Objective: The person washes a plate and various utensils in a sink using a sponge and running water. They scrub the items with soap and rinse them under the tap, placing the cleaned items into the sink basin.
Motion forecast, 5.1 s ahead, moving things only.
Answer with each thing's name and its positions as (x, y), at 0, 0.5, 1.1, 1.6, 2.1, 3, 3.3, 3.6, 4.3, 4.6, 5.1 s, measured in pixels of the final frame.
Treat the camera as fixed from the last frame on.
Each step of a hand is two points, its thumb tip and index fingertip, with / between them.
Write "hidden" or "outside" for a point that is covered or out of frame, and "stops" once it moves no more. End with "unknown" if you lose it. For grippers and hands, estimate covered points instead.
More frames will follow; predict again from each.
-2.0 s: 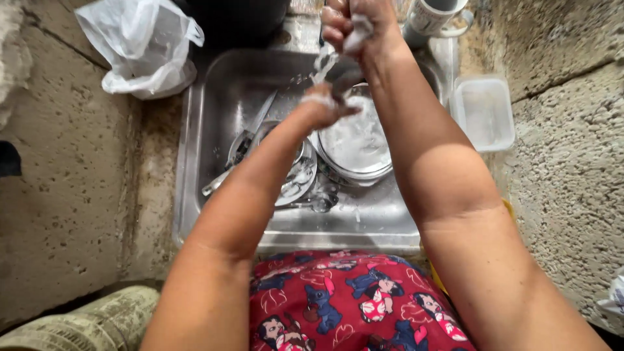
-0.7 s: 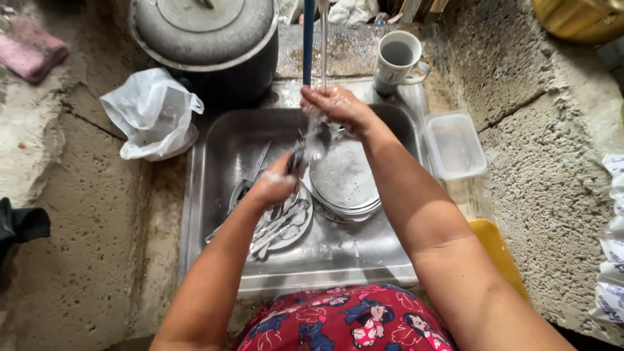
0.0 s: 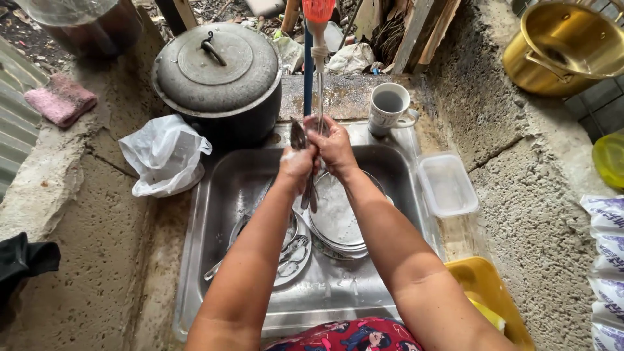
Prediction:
bunch of metal spoons and forks: (304, 156) (315, 157) (311, 157) (309, 159) (295, 157) (302, 162) (313, 155) (322, 157) (327, 153) (329, 148) (339, 153)
left hand: (316, 144)/(319, 151) (328, 146)/(330, 158) (320, 150)/(320, 159) (325, 152)/(325, 163) (317, 154)/(311, 161) (305, 162)/(304, 164) (291, 167)/(292, 168) (309, 149)/(311, 162) (329, 149)/(330, 159) (323, 146)/(318, 154) (339, 144)/(333, 153)
right hand: (307, 128)/(307, 119) (329, 114)/(327, 118) (304, 137)/(306, 126) (314, 129)/(316, 144) (333, 119)/(323, 129) (301, 141)/(307, 146) (311, 133)/(312, 133) (308, 138)/(316, 143) (318, 131)/(323, 142) (321, 129)/(326, 139) (337, 132)/(339, 142)

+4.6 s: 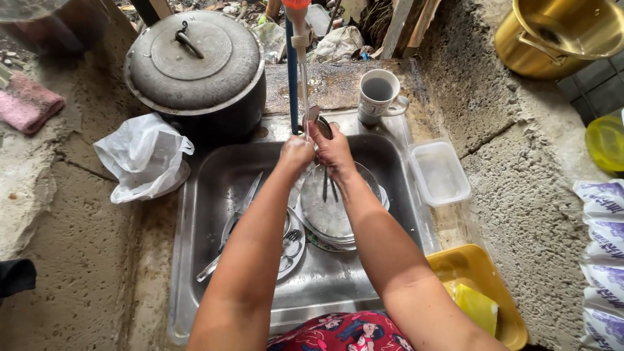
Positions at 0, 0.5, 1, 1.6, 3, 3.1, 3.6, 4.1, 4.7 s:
bunch of metal spoons and forks: (319, 141) (329, 147) (316, 145) (318, 152) (312, 139) (313, 138) (305, 145) (294, 136) (286, 147)
left hand: (314, 139)/(310, 147) (329, 136)/(324, 145) (313, 152)/(318, 154) (309, 158)/(315, 167) (301, 133)/(308, 145) (307, 133)/(312, 146) (316, 148)/(315, 156) (303, 148)/(303, 156) (301, 156)/(294, 160)
right hand: (310, 122)/(316, 131) (327, 123)/(330, 134) (316, 124)/(319, 136) (303, 126)/(309, 131) (309, 105)/(314, 116) (311, 116)/(318, 107) (312, 115)/(314, 120) (294, 131)/(295, 125) (301, 122)/(301, 134)

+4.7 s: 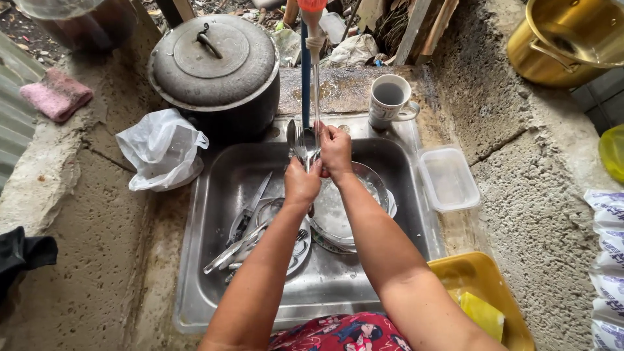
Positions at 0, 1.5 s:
bunch of metal spoons and forks: (300, 151) (347, 126)
left hand: (314, 160)/(307, 164) (339, 139)/(343, 132)
right hand: (316, 127)/(316, 139) (300, 201)/(297, 196)

